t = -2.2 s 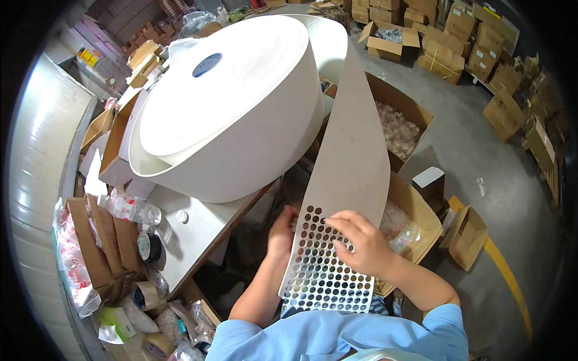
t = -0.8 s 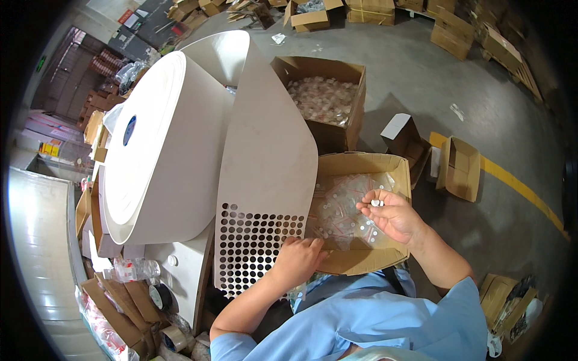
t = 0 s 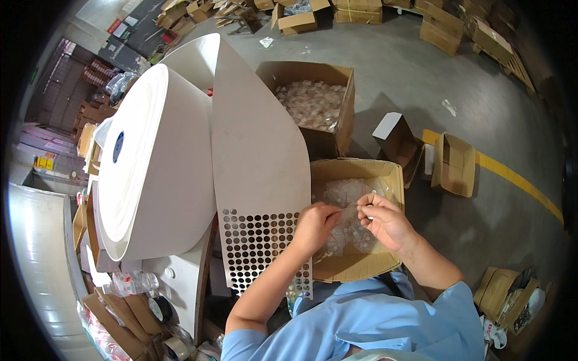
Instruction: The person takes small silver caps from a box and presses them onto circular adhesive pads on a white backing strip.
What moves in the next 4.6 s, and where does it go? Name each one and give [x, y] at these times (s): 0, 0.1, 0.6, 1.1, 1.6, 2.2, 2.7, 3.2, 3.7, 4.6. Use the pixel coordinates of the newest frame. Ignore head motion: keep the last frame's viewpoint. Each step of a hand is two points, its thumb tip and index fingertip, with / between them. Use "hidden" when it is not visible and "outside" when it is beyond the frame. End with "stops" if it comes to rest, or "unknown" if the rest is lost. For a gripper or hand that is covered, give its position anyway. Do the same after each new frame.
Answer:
bunch of small white round pads: [370, 216] [373, 210] [370, 219] [369, 225] [369, 231] stops
small clear zip bag: [349, 215] [349, 219] [349, 230] [344, 237] [346, 238] [349, 232] stops
left hand: [336, 216]/[333, 212] [339, 222]/[337, 222] [344, 234]/[346, 237] [344, 236]/[342, 235] [342, 237]/[341, 237] [346, 240]/[345, 234] [344, 231]/[346, 228] [343, 235]/[348, 233] [346, 232]/[350, 230] [346, 239]/[349, 217]
right hand: [365, 208]/[362, 203] [362, 216]/[360, 209] [351, 224]/[355, 220] [350, 238]/[348, 233] [350, 234]/[349, 233] [360, 225]/[356, 229] [354, 230]/[352, 231] [353, 235]/[350, 236] [353, 235]/[355, 233] [357, 233]/[361, 234]

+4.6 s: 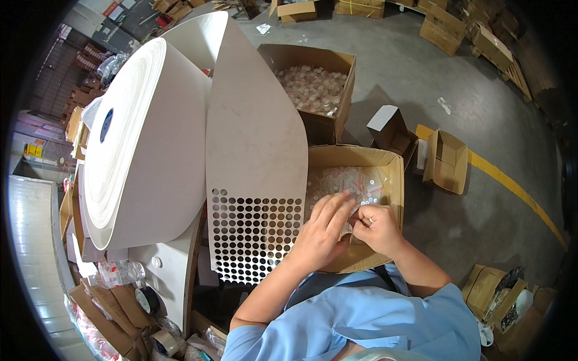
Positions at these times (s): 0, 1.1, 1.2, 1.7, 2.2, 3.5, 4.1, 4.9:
bunch of small white round pads: [369, 221] [363, 222] [365, 225] [367, 229] [355, 229] hidden hidden [324, 100]
small clear zip bag: [349, 226] [354, 227] [354, 227] [363, 232] [354, 234] [349, 235] [350, 226] [324, 99]
left hand: [344, 228]/[349, 205] [366, 234]/[358, 218] [366, 234]/[359, 220] [366, 242]/[366, 223] [360, 243]/[369, 221] [345, 228]/[364, 222] [343, 225]/[343, 218] [241, 209]/[224, 198]
right hand: [355, 223]/[359, 224] [389, 219]/[355, 209] [391, 218]/[358, 204] [398, 209]/[368, 183] [379, 242]/[359, 204] [350, 241]/[349, 233] [351, 230]/[355, 220] [334, 107]/[334, 90]

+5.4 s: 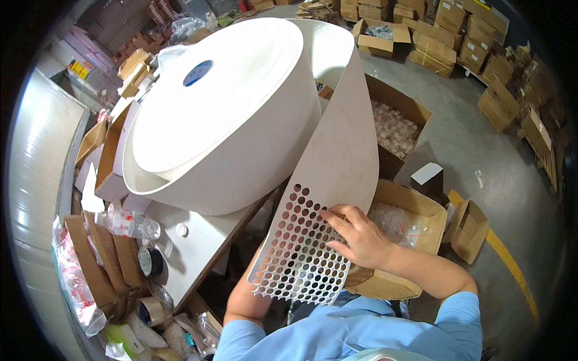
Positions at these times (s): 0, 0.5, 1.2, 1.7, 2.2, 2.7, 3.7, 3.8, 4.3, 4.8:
white perforated backing strip: [340, 170] [347, 179] [349, 178] [346, 179] [343, 175] stops
small clear zip bag: hidden hidden hidden hidden hidden hidden [376, 256] [376, 256] [395, 238] [379, 246]
left hand: [293, 194]/[317, 197] [319, 200]/[338, 203] [329, 207]/[345, 211] [329, 213]/[342, 216] [221, 233]/[231, 235] [393, 248]/[397, 246] [378, 244]/[377, 246] [380, 245]/[379, 247] [383, 250]/[386, 252] [374, 249]/[371, 250]
right hand: [332, 243]/[325, 213] [334, 246]/[331, 214] [340, 250]/[347, 215] [348, 239]/[351, 215] [395, 241]/[389, 236] [397, 233]/[384, 239] [392, 246]/[388, 244] [385, 250]/[382, 251] [398, 238]/[394, 243] [385, 258]/[387, 249]

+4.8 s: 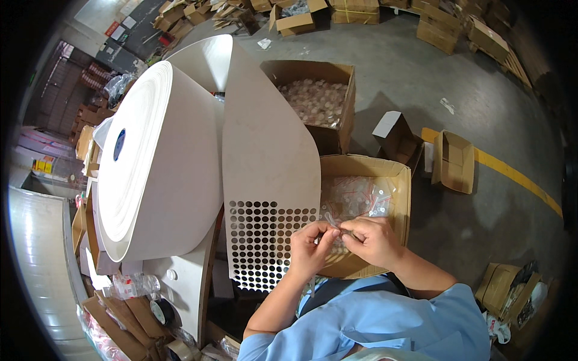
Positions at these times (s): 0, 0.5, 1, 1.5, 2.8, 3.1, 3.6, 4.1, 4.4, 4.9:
bunch of small white round pads: hidden hidden hidden [361, 235] hidden hidden hidden [359, 234] [365, 217] [356, 233]
small clear zip bag: [336, 227] [341, 238] [342, 239] [343, 240] [339, 245] [338, 245] [338, 239] [335, 242] [350, 237] [355, 235]
left hand: [334, 231]/[333, 233] [337, 240]/[335, 239] [337, 243]/[335, 240] [339, 243]/[338, 242] [333, 244]/[330, 240] [332, 244]/[332, 241] [328, 245]/[325, 244] [340, 250]/[337, 229] [359, 247]/[352, 229] [363, 239]/[361, 220]
right hand: [345, 237]/[344, 228] [347, 239]/[344, 246] [347, 238]/[343, 247] [345, 243]/[344, 247] [344, 242]/[345, 240] [345, 242]/[345, 239] [347, 237]/[350, 235] [347, 235]/[348, 236] [383, 206]/[359, 206] [380, 238]/[345, 225]

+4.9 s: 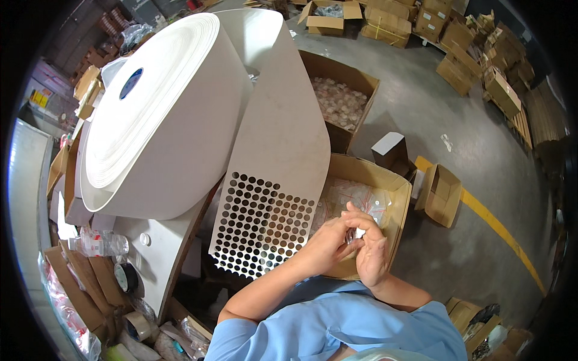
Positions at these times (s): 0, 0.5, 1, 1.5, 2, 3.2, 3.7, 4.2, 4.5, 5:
bunch of small white round pads: [359, 233] [359, 233] [355, 238] [359, 234] [362, 230] [349, 239] [343, 244] [341, 251] hidden hidden
small clear zip bag: [350, 236] [348, 238] [351, 240] [352, 237] [336, 236] [347, 239] [344, 246] [343, 251] [344, 246] [345, 237]
left hand: [357, 242]/[359, 224] [362, 243]/[357, 221] [360, 247]/[351, 231] [355, 245]/[345, 233] [346, 247]/[333, 240] [348, 243]/[352, 232] [362, 260]/[353, 246] [358, 277]/[341, 259] [361, 270]/[353, 251] [342, 233]/[340, 229]
right hand: [383, 242]/[348, 224] [386, 230]/[360, 215] [370, 234]/[351, 205] [362, 230]/[347, 218] [365, 235]/[358, 218] [381, 233]/[355, 233] [362, 247]/[352, 236] [348, 262]/[349, 252] [347, 260]/[350, 251] [352, 237]/[356, 231]

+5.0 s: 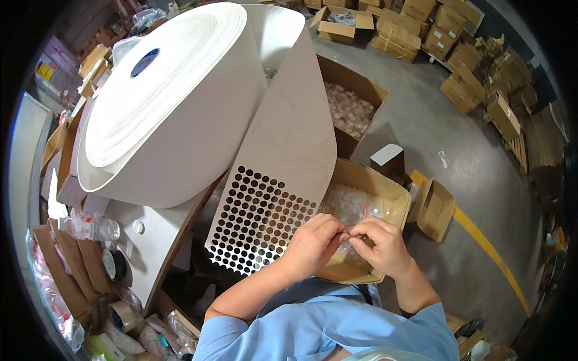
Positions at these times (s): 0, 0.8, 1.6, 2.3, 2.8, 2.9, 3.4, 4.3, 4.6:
white perforated backing strip: [289, 153] [287, 151] [296, 163] stops
left hand: [343, 237]/[342, 232] [239, 194]/[225, 179] [254, 212]/[252, 203] [254, 214]/[253, 207] [252, 215]/[252, 208] [250, 215]/[250, 207] [250, 214]/[252, 207] [248, 212]/[249, 204] [246, 209]/[248, 202]
right hand: [353, 241]/[357, 235] [337, 171]/[345, 158] [338, 198]/[328, 180] [336, 194]/[328, 179] [340, 192]/[330, 177] [342, 193]/[330, 180] [338, 193]/[328, 183] [339, 196]/[330, 187] [342, 188]/[328, 186]

